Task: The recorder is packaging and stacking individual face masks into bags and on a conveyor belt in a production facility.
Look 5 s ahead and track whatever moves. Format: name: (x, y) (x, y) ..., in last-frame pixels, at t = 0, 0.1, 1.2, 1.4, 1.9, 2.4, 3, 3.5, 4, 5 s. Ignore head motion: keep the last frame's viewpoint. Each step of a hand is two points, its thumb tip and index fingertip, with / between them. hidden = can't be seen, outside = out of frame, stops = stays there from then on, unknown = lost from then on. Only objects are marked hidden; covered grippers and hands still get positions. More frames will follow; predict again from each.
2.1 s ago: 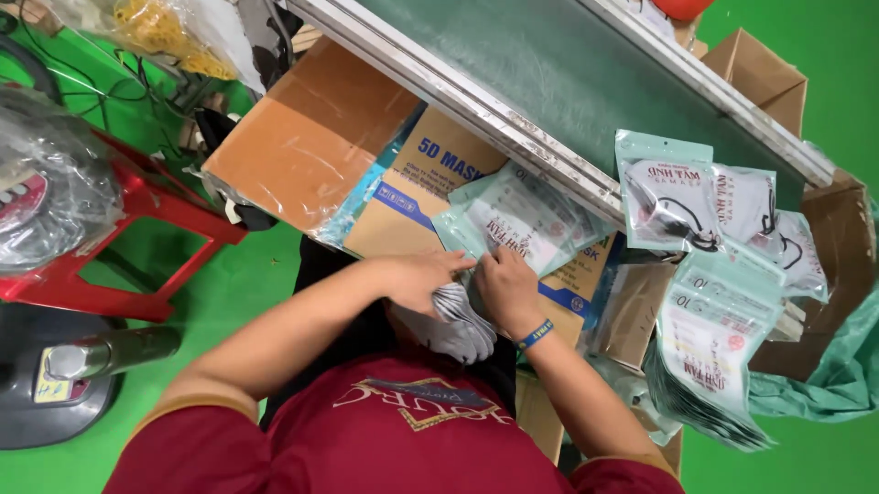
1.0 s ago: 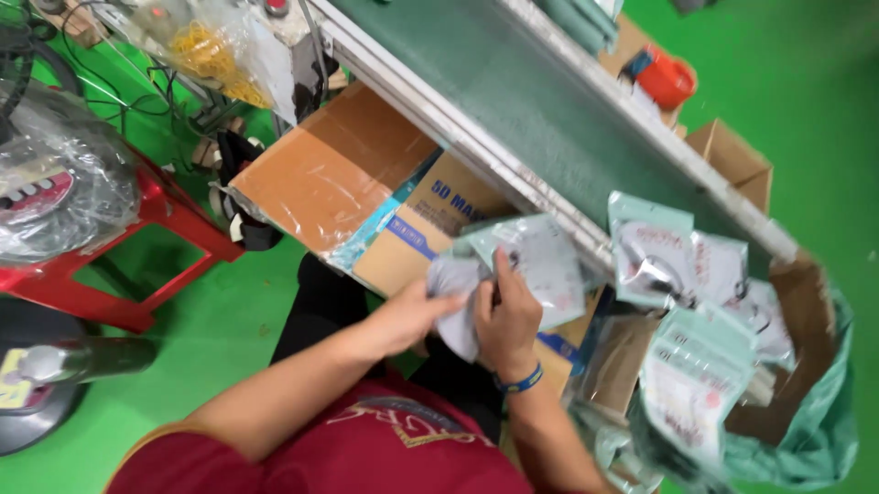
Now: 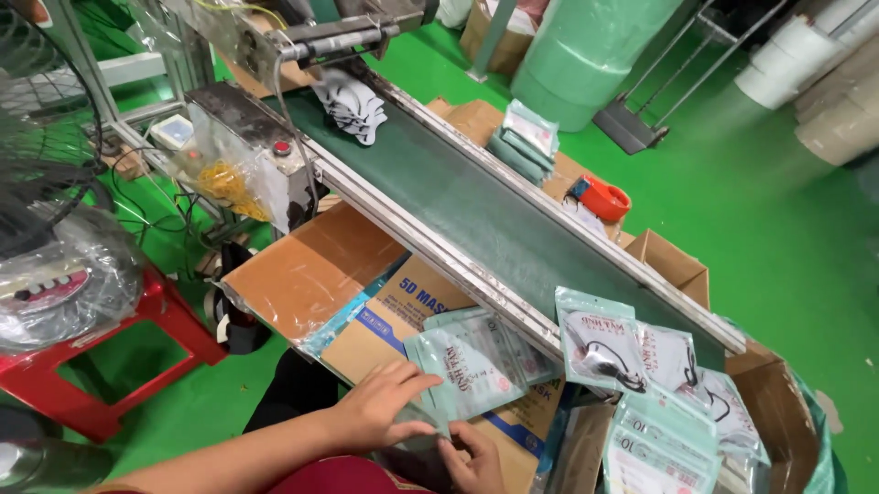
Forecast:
stack of grey face masks: hidden hidden (454, 427) (467, 408) (619, 354) stops
mint green zip pouch: (423, 428) (431, 421) (465, 416) (472, 399) (618, 349) stops
filled mint green mask pouch: (597, 340) (597, 340) (597, 340) (597, 340) (588, 297) (596, 290) stops
stack of grey face masks: (350, 104) (350, 104) (350, 104) (350, 104) (350, 104) (350, 104) (424, 136) (462, 236) (373, 295) (382, 360)
mint green zip pouch: (464, 368) (464, 368) (464, 368) (464, 368) (464, 368) (464, 368) (464, 368) (464, 368) (464, 368) (474, 341)
left hand: (428, 429)/(432, 393) (428, 431)/(435, 390) (438, 406)/(427, 394) (452, 380)/(447, 369) unknown
right hand: (443, 441)/(440, 432) (450, 438)/(445, 429) (497, 415)/(496, 406) (521, 387)/(518, 383) (610, 301)/(620, 300) (621, 310)/(618, 310) (534, 376)/(528, 374) (434, 302)/(460, 268) (382, 331)/(390, 307) (443, 376)/(449, 370)

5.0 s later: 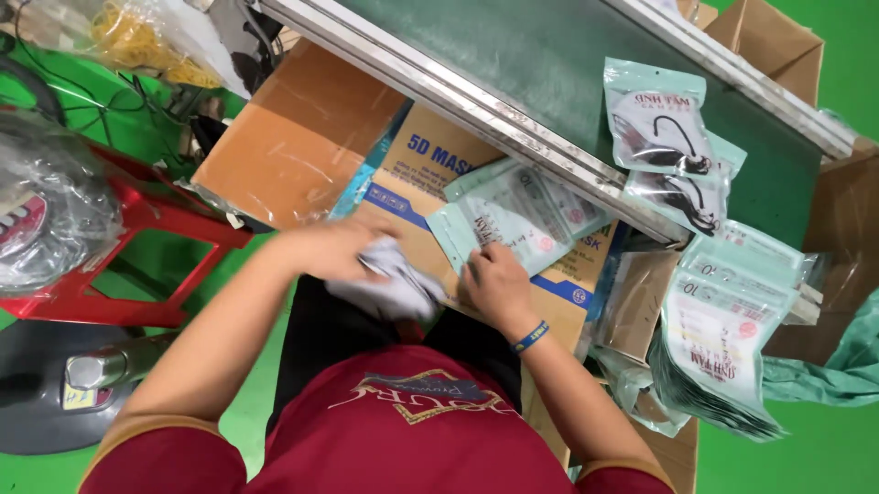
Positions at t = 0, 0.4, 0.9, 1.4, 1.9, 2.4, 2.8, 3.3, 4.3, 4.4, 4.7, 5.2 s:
stack of grey face masks: (389, 283) (431, 331) (423, 277) (489, 255) (471, 344) (470, 347) (459, 330) (665, 163) stops
mint green zip pouch: (497, 226) (492, 229) (523, 262) (481, 248) (471, 329) (471, 336) (458, 319) (668, 160) stops
mint green zip pouch: hidden hidden hidden (519, 226) (519, 226) (519, 226) (519, 226) (521, 221) (424, 185) stops
left hand: (385, 286)/(396, 244) (410, 323)/(423, 301) (425, 263)/(432, 244) (441, 276)/(455, 262) (454, 316)/(446, 307) (452, 324)/(445, 317) (428, 320)/(420, 311) (374, 252)/(373, 234) (368, 244)/(370, 222) (366, 243)/(369, 220) (368, 245)/(373, 220) (368, 70)/outside
right hand: (466, 265)/(472, 257) (474, 261)/(475, 243) (495, 249)/(483, 236) (436, 305)/(443, 258) (480, 319)/(476, 302) (510, 319)/(503, 311) (481, 344)/(482, 297) (562, 230)/(602, 207) (508, 283)/(527, 264) (506, 281)/(522, 264) (508, 284)/(523, 267) (513, 295)/(524, 281)

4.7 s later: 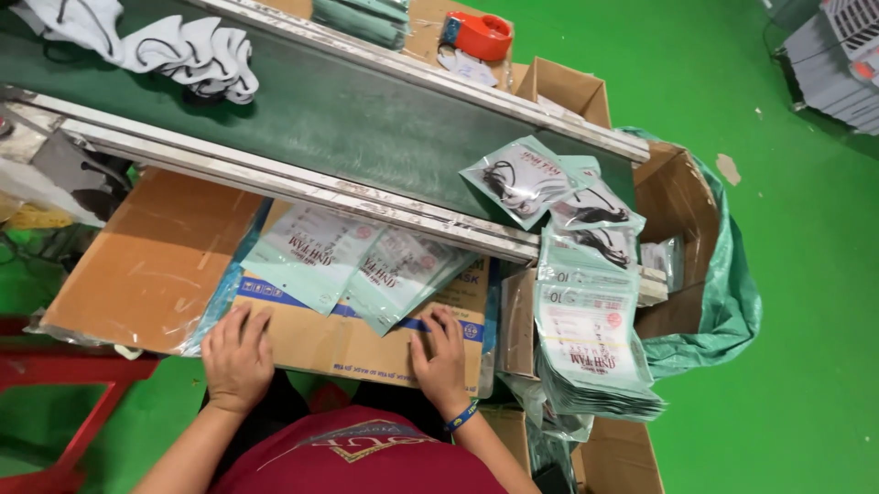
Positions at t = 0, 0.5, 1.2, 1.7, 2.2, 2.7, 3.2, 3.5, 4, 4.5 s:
stack of grey face masks: (196, 58) (196, 58) (272, 89) (312, 318) (319, 367) (339, 355) (263, 368) (292, 370) (312, 379) (260, 323)
mint green zip pouch: (310, 252) (310, 252) (310, 252) (310, 252) (310, 252) (310, 252) (310, 252) (322, 264) (314, 262) (345, 272)
left hand: (265, 336)/(264, 310) (216, 173)/(174, 108) (274, 92)/(262, 86) (292, 356)/(261, 258) (317, 359)/(317, 327) (312, 354)/(314, 324) (247, 371)/(242, 336) (285, 375)/(295, 312) (304, 378)/(307, 344) (259, 314)/(253, 297)
right hand: (415, 337)/(425, 317) (429, 345)/(435, 329) (398, 300)/(402, 274) (358, 329)/(362, 309) (332, 393)/(334, 329) (355, 370)/(352, 331) (323, 340)/(308, 323) (321, 316)/(323, 308) (312, 289)/(305, 272) (279, 302)/(273, 277)

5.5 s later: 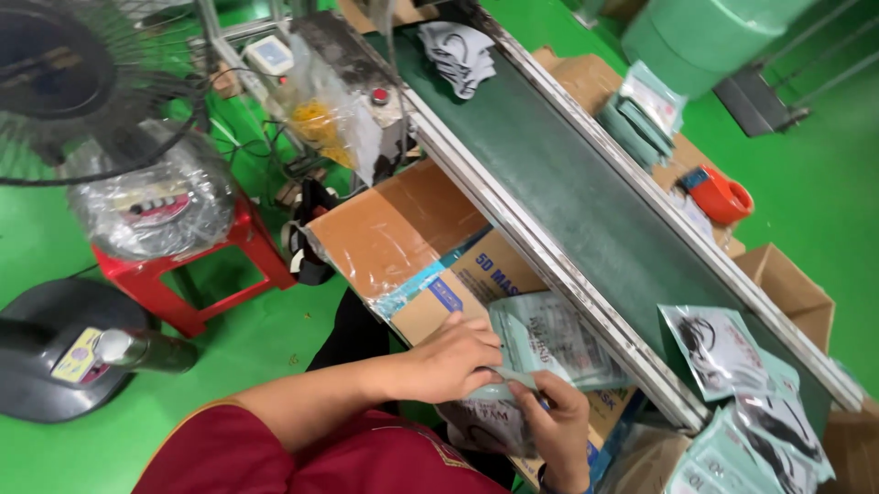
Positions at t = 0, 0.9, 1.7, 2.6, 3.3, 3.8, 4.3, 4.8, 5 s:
stack of grey face masks: (488, 420) (504, 425) (518, 411) (695, 320) stops
mint green zip pouch: (490, 410) (512, 412) (524, 397) (699, 320) stops
stack of grey face masks: (456, 56) (456, 56) (456, 56) (528, 102) (585, 211) (459, 283) (456, 286) (469, 310) (443, 316)
mint green zip pouch: (549, 340) (549, 340) (549, 340) (549, 340) (549, 340) (549, 340) (549, 340) (549, 340) (561, 310)
left hand: (493, 385)/(493, 373) (504, 374)/(503, 362) (515, 355)/(498, 343) (507, 148)/(534, 116) (550, 241)/(545, 201) (435, 311)/(464, 260) (434, 307)/(454, 261) (435, 345)/(453, 303) (420, 320)/(430, 304)
right hand: (515, 390)/(516, 385) (563, 400)/(566, 388) (591, 385)/(585, 377) (703, 360)/(744, 354) (529, 260)/(570, 231) (455, 313)/(468, 275) (453, 317)/(460, 292) (434, 350)/(439, 325) (499, 348)/(504, 334)

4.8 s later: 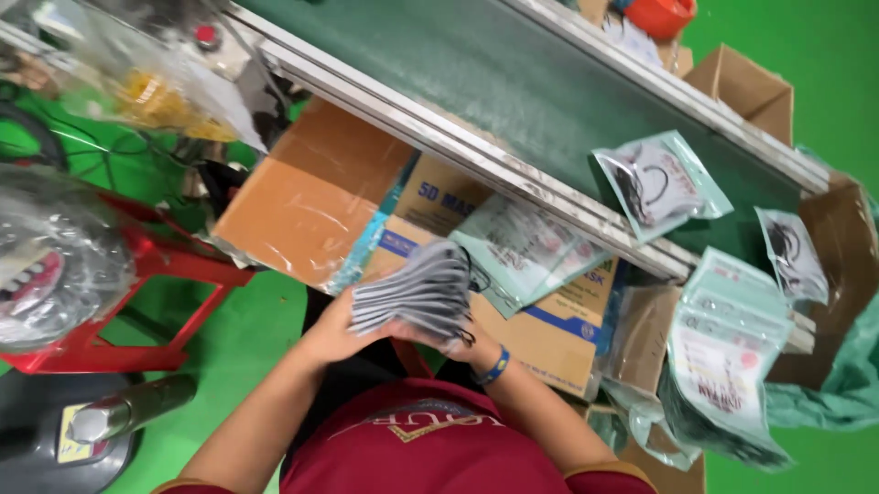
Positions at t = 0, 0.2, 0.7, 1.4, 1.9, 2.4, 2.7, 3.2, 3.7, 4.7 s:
stack of grey face masks: (416, 292) (394, 298) (458, 344) (444, 292) (477, 305) (484, 376) (483, 365) (492, 367) (463, 363) (643, 165)
mint green zip pouch: (522, 250) (518, 239) (513, 246) (537, 260) (461, 304) (482, 363) (481, 352) (493, 356) (462, 352) (647, 162)
stack of grey face masks: outside outside outside outside outside outside outside outside outside (415, 5)
left hand: (400, 329)/(404, 273) (379, 299)/(385, 275) (442, 329)/(460, 321) (428, 287)/(444, 265) (448, 325)/(462, 310) (454, 388)/(460, 372) (469, 356)/(464, 332) (468, 356)/(459, 349) (442, 336)/(433, 324) (430, 16)/(417, 14)
right hand: (405, 324)/(400, 298) (473, 290)/(472, 274) (493, 273)/(498, 257) (496, 280)/(490, 257) (425, 371)/(414, 323) (490, 363)/(489, 349) (493, 347)/(491, 339) (515, 346)/(514, 336) (505, 327)/(502, 319) (516, 220)/(521, 198)

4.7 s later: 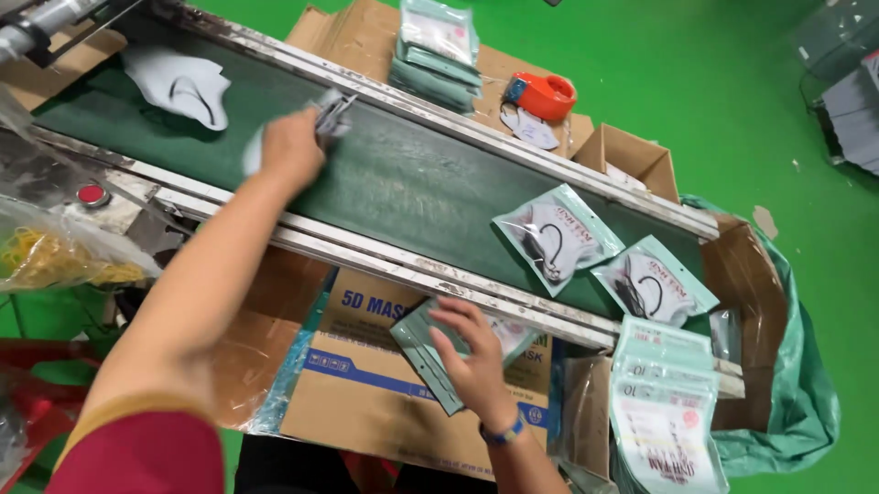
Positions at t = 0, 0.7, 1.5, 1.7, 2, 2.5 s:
stack of grey face masks: (313, 126) (281, 456) outside outside outside (385, 493)
mint green zip pouch: (446, 346) (446, 346) (446, 346) (457, 367) (450, 362) (457, 355)
left hand: (332, 132)/(319, 131) (313, 436)/(308, 348) outside/(327, 433) (281, 489)/(299, 443) (392, 460)/(413, 380) (404, 455)/(403, 419)
right hand: (436, 334)/(437, 311) (329, 425)/(334, 372) (338, 487)/(333, 441) (431, 396)/(430, 374) (425, 390)/(427, 385) (434, 364)/(430, 344)

